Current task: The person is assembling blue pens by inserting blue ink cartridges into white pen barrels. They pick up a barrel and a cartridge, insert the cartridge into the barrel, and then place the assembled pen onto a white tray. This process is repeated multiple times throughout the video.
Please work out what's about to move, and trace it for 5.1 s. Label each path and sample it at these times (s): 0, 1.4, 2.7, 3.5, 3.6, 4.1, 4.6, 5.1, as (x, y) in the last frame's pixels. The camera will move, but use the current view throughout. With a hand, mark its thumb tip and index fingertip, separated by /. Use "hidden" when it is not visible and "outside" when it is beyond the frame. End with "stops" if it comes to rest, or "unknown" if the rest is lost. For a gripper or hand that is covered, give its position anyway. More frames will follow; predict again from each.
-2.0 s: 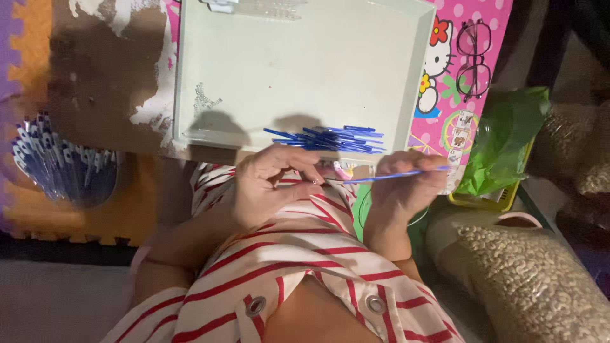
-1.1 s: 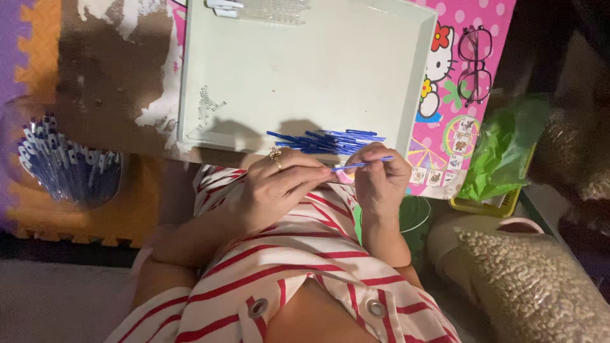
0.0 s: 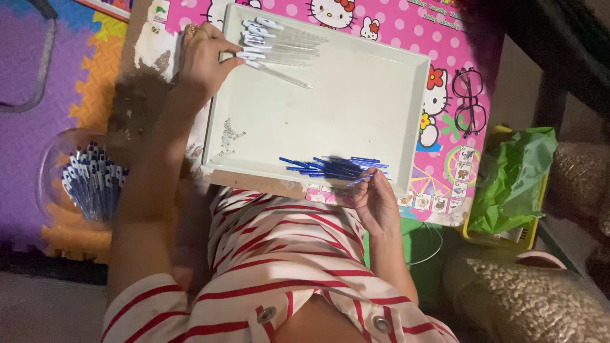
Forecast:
thin blue ink cartridge: (360, 179) (374, 173) hidden hidden hidden hidden hidden hidden
clear pen barrel with white top: (274, 63) (338, 168) (246, 163) (314, 166) (316, 170) (306, 186) (327, 185) (334, 191)
blue pen plunger: hidden hidden hidden (337, 170) (340, 173) (352, 191) (375, 187) (384, 183)
left hand: (244, 62)/(240, 47) (320, 169)/(340, 160) (243, 169)/(254, 154) (329, 179)/(323, 167) (330, 172)/(326, 168) (330, 184)/(330, 181) (333, 187)/(342, 176) (338, 197)/(348, 187)
right hand: (375, 176)/(371, 170) (390, 176)/(388, 170) (341, 159)/(338, 158) (337, 173)/(338, 169) (336, 180)/(337, 174) (368, 202)/(371, 194) (396, 192)/(399, 185) (406, 186)/(411, 179)

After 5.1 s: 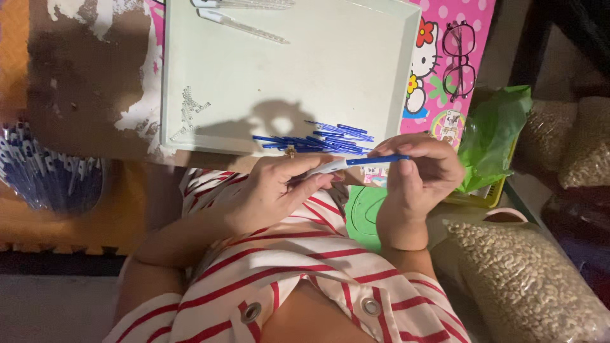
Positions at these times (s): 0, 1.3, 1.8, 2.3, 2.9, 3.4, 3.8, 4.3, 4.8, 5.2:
clear pen barrel with white top: (320, 170) (341, 183) (347, 183) (356, 174) (377, 153) (364, 144) (355, 144) (356, 151) (348, 157) (352, 151)
blue pen plunger: (377, 160) (388, 166) (392, 170) (394, 153) (417, 130) (392, 124) (392, 115) (397, 121) (392, 119) (387, 118)
left hand: (328, 179)/(339, 167) (342, 195)/(351, 196) (356, 197)/(360, 189) (355, 193)/(363, 201) (344, 181)/(347, 194) (344, 174)/(344, 193) (338, 172)/(341, 183) (339, 173)/(336, 190) (343, 176)/(335, 191) (343, 171)/(334, 187)
right hand: (403, 164)/(408, 155) (398, 163)/(396, 157) (388, 170)/(388, 164) (393, 172)/(398, 144) (439, 118)/(378, 156) (400, 111)/(356, 121) (350, 139)/(400, 79) (432, 118)/(354, 114) (383, 116)/(349, 115) (392, 108)/(346, 102)

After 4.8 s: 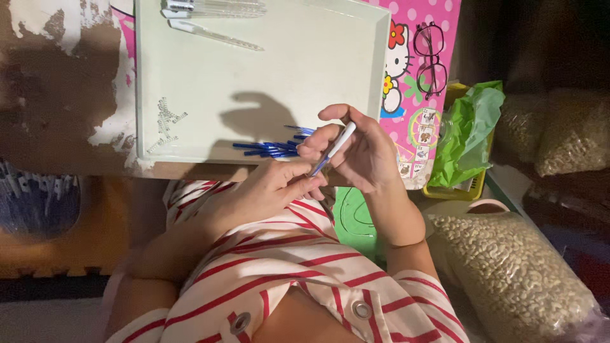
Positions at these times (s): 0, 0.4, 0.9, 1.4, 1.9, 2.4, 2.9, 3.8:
clear pen barrel with white top: (327, 157) (330, 151) (332, 167) (336, 180) (330, 169) (331, 142) (321, 135) (307, 142)
blue pen plunger: (366, 118) (362, 116) (372, 134) (374, 147) (366, 132) (360, 112) (350, 103) (331, 121)
left hand: (323, 176)/(317, 192) (322, 171)/(315, 188) (318, 197)/(322, 214) (319, 214)/(318, 233) (316, 199)/(321, 214) (257, 158)/(266, 166) (244, 146)/(253, 139) (282, 163)/(283, 154)
right hand: (358, 115)/(324, 115) (365, 106)/(320, 104) (389, 134)/(360, 122) (384, 148)/(374, 142) (343, 184)/(355, 106) (321, 143)/(317, 141) (355, 98)/(339, 133) (292, 145)/(286, 133)

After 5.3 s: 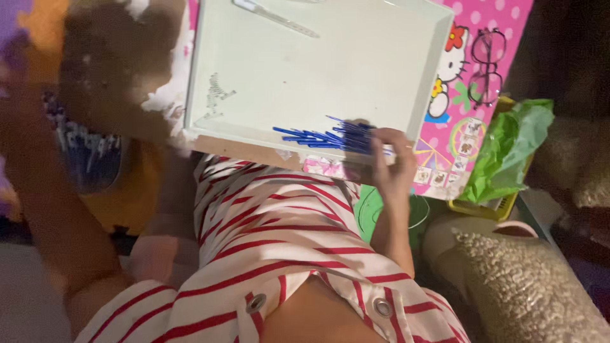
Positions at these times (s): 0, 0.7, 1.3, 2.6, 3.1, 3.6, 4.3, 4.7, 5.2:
thin blue ink cartridge: hidden hidden hidden (349, 163) (345, 163) (359, 167) (362, 158) (358, 160) (373, 156)
clear pen barrel with white top: (275, 18) (275, 18) (275, 18) (275, 18) (275, 18) (275, 18) (275, 18) (280, 45) (312, 130)
left hand: (31, 60)/(16, 39) (229, 80)/(226, 82) (240, 90)/(237, 96) (330, 163)/(330, 158) (326, 158)/(331, 160) (328, 166)/(328, 166) (270, 34)/(281, 20) (255, 29)/(264, 11) (310, 141)/(321, 107)
right hand: (376, 138)/(373, 135) (351, 119)/(349, 118) (380, 134)/(383, 131) (355, 167)/(354, 158) (363, 165)/(352, 161) (369, 201)/(372, 153) (378, 149)/(371, 147) (375, 149)/(369, 147) (398, 143)/(387, 138)

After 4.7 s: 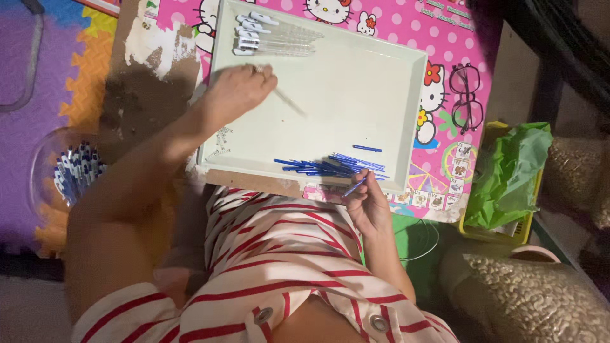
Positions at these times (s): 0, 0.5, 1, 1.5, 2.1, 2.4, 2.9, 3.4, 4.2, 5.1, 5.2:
thin blue ink cartridge: (356, 187) (368, 182) (369, 173) (346, 175) hidden hidden hidden hidden hidden hidden hidden
clear pen barrel with white top: (279, 92) (302, 157) (327, 183) (325, 181) (327, 186) (303, 184) (278, 167) (254, 153) (304, 161) (343, 179) (342, 180)
blue pen plunger: (367, 148) (367, 148) (367, 148) (367, 148) (367, 148) (367, 148) (367, 148) (362, 156) (343, 188) (397, 159) (395, 161)
left hand: (258, 82)/(266, 68) (303, 166)/(308, 137) (314, 188)/(336, 167) (326, 186)/(341, 168) (327, 189)/(340, 177) (301, 168)/(328, 163) (278, 156)/(295, 140) (259, 155)/(268, 136) (337, 170)/(333, 164) (346, 186)/(359, 198) (348, 189)/(359, 204)
right hand: (370, 176)/(365, 174) (390, 168)/(380, 165) (402, 165)/(391, 162) (358, 167)/(374, 152) (395, 188)/(340, 154) (411, 170)/(387, 153) (388, 159)/(385, 153) (359, 165)/(363, 160) (360, 204)/(359, 198) (417, 156)/(422, 149) (413, 158)/(418, 150)

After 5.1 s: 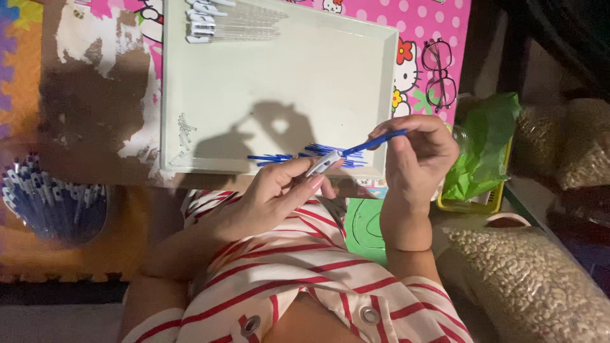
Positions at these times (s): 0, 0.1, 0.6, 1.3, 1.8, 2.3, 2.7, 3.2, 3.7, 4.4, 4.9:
clear pen barrel with white top: (318, 169) (318, 170) (330, 179) (345, 185) (337, 191) (334, 192) (333, 186) (342, 174) (333, 173) stops
blue pen plunger: (375, 142) (372, 144) (374, 154) (382, 157) (375, 151) (374, 150) (372, 143) (381, 136) (360, 139) (368, 133) (369, 137)
left hand: (322, 176)/(337, 187) (325, 180)/(338, 194) (334, 188)/(354, 179) (347, 201)/(358, 208) (342, 199)/(375, 180) (341, 201)/(372, 182) (339, 195)/(371, 177) (341, 192)/(356, 201) (341, 186)/(348, 193) (334, 187)/(345, 191) (339, 185)/(348, 191)
right hand: (394, 137)/(399, 129) (390, 139)/(395, 130) (377, 152)/(381, 147) (379, 163)/(378, 156) (383, 151)/(371, 148) (384, 153)/(374, 146) (394, 143)/(382, 136) (372, 155)/(352, 153) (367, 132)/(330, 143) (349, 159)/(328, 122) (378, 126)/(323, 146)

